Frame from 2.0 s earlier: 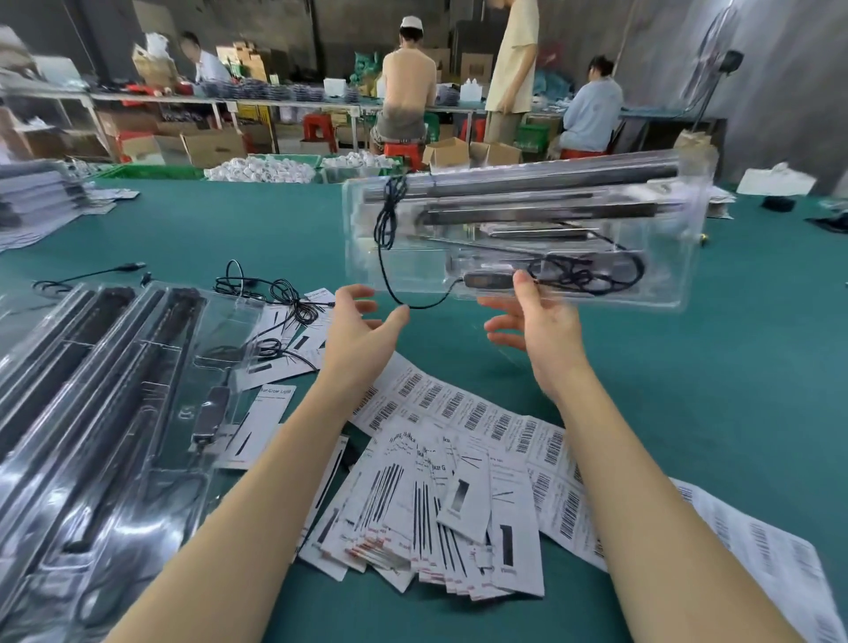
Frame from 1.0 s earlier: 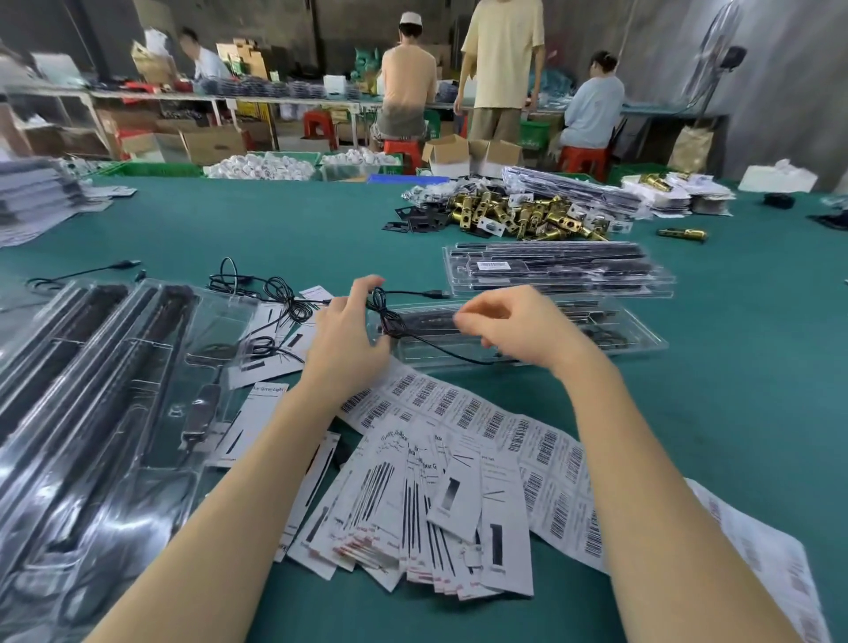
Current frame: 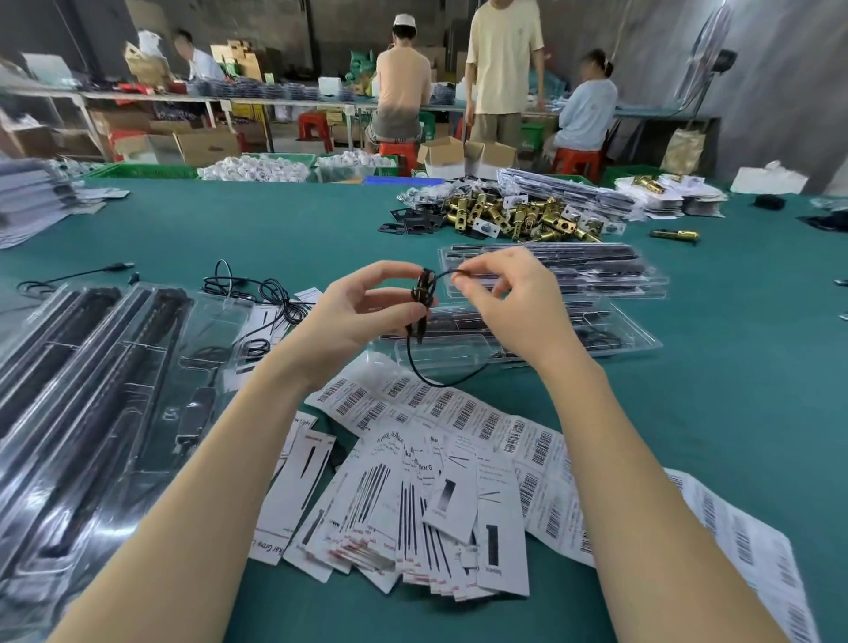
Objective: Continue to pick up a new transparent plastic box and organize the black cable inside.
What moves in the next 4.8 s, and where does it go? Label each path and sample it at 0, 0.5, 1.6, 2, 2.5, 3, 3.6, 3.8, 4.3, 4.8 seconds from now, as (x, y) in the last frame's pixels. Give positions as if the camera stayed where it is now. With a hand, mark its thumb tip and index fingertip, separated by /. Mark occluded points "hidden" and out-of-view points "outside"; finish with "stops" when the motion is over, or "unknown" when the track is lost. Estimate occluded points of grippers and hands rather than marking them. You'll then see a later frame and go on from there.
coiled black USB cable: (421, 302) (421, 289) (418, 284) (451, 305) (453, 305) (425, 293) (395, 286) (402, 284) (436, 286) (423, 289)
left hand: (426, 306)/(428, 275) (420, 283)/(410, 287) (414, 287)/(402, 282) (449, 312)/(437, 296) (458, 314)/(449, 303) (433, 291)/(407, 294) (408, 283)/(385, 274) (412, 281)/(397, 274) (434, 285)/(436, 274) (418, 276)/(422, 284)
right hand: (457, 275)/(451, 267) (447, 288)/(435, 290) (481, 357)/(487, 350) (477, 292)/(478, 278) (460, 271)/(453, 268) (447, 279)/(439, 286) (438, 338)/(433, 341) (429, 340)/(429, 336) (452, 271)/(446, 264) (437, 331)/(440, 320)

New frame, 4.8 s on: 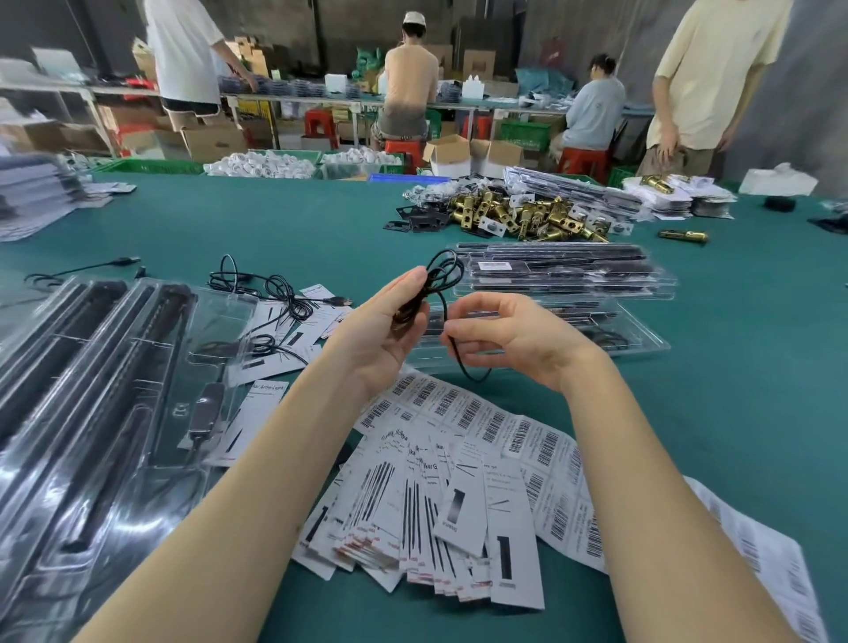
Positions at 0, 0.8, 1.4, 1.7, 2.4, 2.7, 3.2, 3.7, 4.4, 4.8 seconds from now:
coiled black USB cable: (429, 286) (439, 300) (456, 295) (470, 305) (479, 334) (450, 363) (463, 341) (455, 329) (456, 354) (435, 353)
left hand: (425, 273)/(429, 282) (442, 307)/(452, 303) (452, 295)/(446, 295) (462, 301)/(463, 299) (467, 336)/(470, 328) (453, 368)/(461, 368) (444, 337)/(462, 345) (466, 332)/(470, 325) (461, 371)/(462, 344) (442, 369)/(438, 348)
right hand: (444, 329)/(446, 318) (468, 291)/(452, 282) (468, 321)/(457, 313) (455, 326)/(454, 310) (464, 357)/(464, 345) (464, 345)/(466, 343) (484, 333)/(477, 332) (478, 343)/(478, 330) (465, 344)/(462, 337) (451, 353)/(442, 339)

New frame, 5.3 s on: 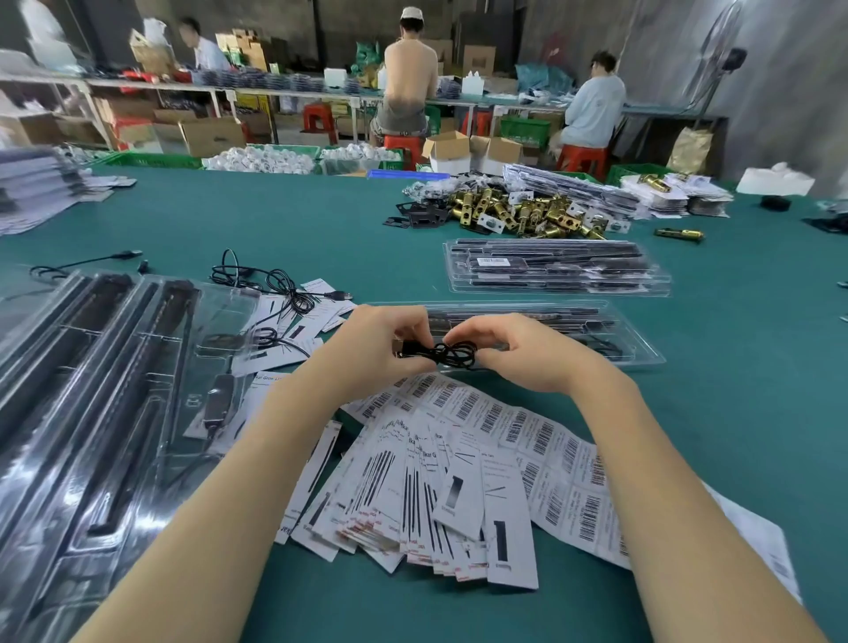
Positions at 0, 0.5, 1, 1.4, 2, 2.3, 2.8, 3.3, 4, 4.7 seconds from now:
left hand: (435, 366)/(425, 354) (441, 357)/(458, 333) (437, 350)/(457, 337) (437, 353)/(454, 341) (432, 368)/(449, 356) (427, 374)/(447, 364) (422, 365)/(442, 357) (419, 358)/(434, 354) (419, 359)/(440, 322) (430, 356)/(444, 328)
right hand: (478, 355)/(439, 341) (477, 371)/(464, 343) (475, 357)/(475, 359) (477, 351)/(474, 356) (478, 343)/(471, 348) (480, 341)/(474, 346) (480, 337)/(477, 344) (478, 343)/(474, 348) (452, 346)/(468, 346) (469, 350)/(464, 339)

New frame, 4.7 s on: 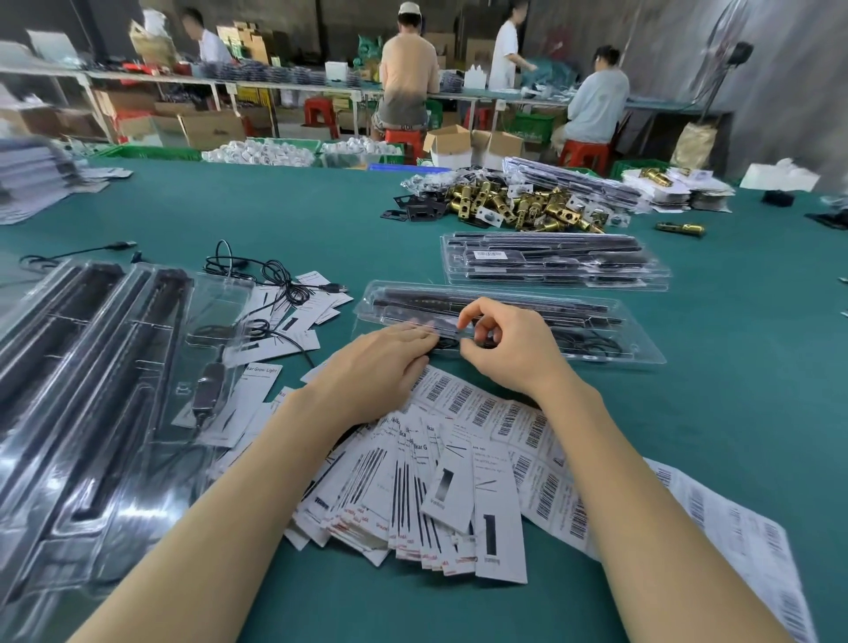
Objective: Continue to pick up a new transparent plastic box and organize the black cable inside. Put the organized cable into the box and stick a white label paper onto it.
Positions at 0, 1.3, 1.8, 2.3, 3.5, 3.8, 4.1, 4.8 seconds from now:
white label card: (272, 349) (272, 349) (265, 347) (303, 291) (422, 334) (419, 334) (412, 331) (415, 327)
left hand: (424, 348)/(438, 320) (416, 351)/(417, 348) unknown
right hand: (463, 342)/(459, 332) (384, 309)/(370, 313) (306, 332)/(287, 327) (343, 286)/(327, 277) (439, 339)/(440, 336) (442, 340)/(442, 341) (441, 339)/(441, 335) (438, 331)/(438, 325)

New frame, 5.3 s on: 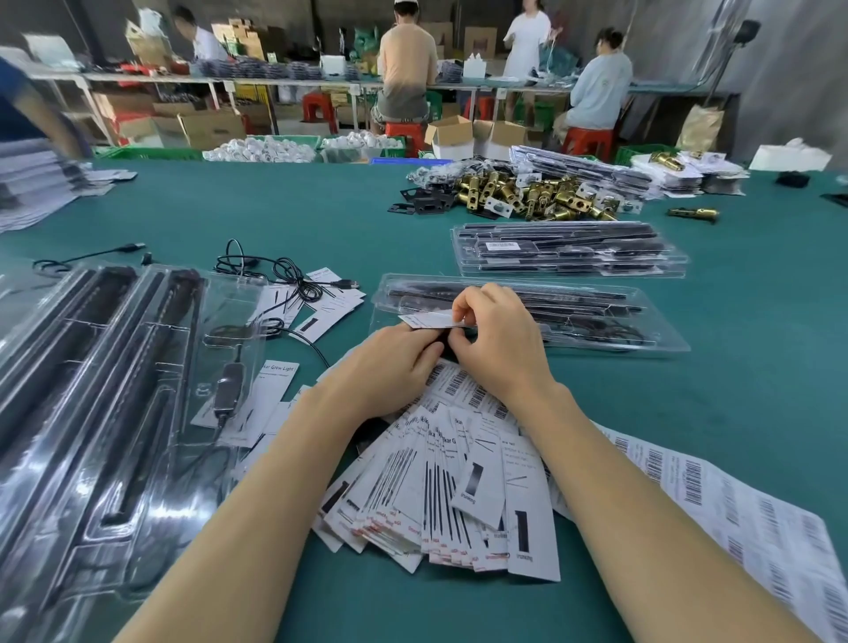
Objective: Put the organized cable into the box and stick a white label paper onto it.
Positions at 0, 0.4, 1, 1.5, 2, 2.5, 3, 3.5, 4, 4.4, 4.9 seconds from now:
clear plastic box with lamp parts: (527, 314) (529, 313) (531, 313) (533, 313) (533, 313) (531, 312) (533, 312) (529, 300) (530, 295) (530, 311) (530, 311)
white label card: (432, 320) (433, 318) (435, 315) (437, 316) (438, 319) (446, 321) (449, 322) (450, 321) (449, 323) (452, 322) (475, 325)
left hand: (437, 340)/(442, 351) (424, 323)/(404, 338) (404, 319)/(398, 329) (400, 315)/(390, 309) (384, 326)/(399, 319) (386, 314)/(387, 326) (376, 313)/(370, 317) (390, 322)/(389, 306) (390, 312)/(390, 294) (396, 317)/(377, 298) (460, 328)/(465, 329)
right hand: (459, 326)/(458, 320) (461, 324)/(459, 324) (458, 328)/(456, 328) (460, 331)/(458, 331) (448, 336)/(456, 337) (485, 321)/(484, 327) (493, 344)/(491, 336) (491, 342)/(489, 340) (513, 316)/(498, 327) (500, 332)/(494, 330) (500, 345)/(497, 330)

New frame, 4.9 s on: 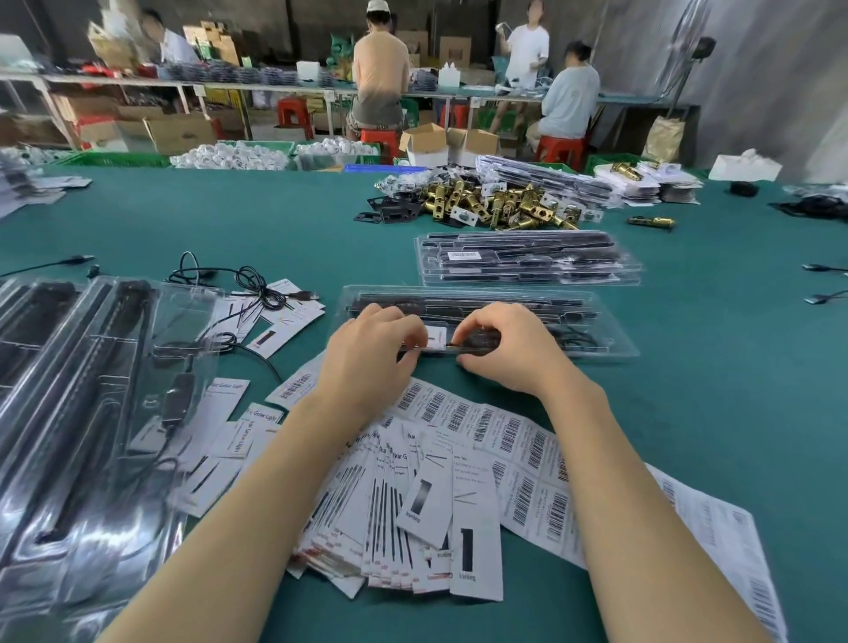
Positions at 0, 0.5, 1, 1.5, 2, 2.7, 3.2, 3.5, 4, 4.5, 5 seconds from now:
clear plastic box with lamp parts: (485, 322) (444, 323) (435, 323) (430, 325) (429, 324) (423, 326) (422, 310) (425, 294) (339, 266) (337, 279) (338, 274)
white label card: (427, 338) (326, 321) (330, 321) (327, 317) (326, 315) (316, 319) (316, 286) (346, 263) (254, 288) (246, 303) (248, 300)
left hand: (416, 340)/(421, 341) (414, 357)/(427, 327) (413, 344)/(428, 327) (404, 343)/(417, 327) (406, 340)/(418, 325) (403, 338)/(414, 327) (419, 331)/(410, 310) (427, 296)/(426, 328) (370, 295)/(368, 296) (359, 302)/(359, 301) (359, 301)/(361, 298)
right hand: (457, 356)/(454, 342) (455, 351)/(448, 333) (446, 350)/(440, 331) (442, 345)/(441, 332) (437, 344)/(438, 330) (421, 348)/(426, 337) (430, 327)/(434, 316) (439, 311)/(445, 302) (494, 288)/(502, 273) (482, 323)/(470, 304) (487, 327)/(479, 305)

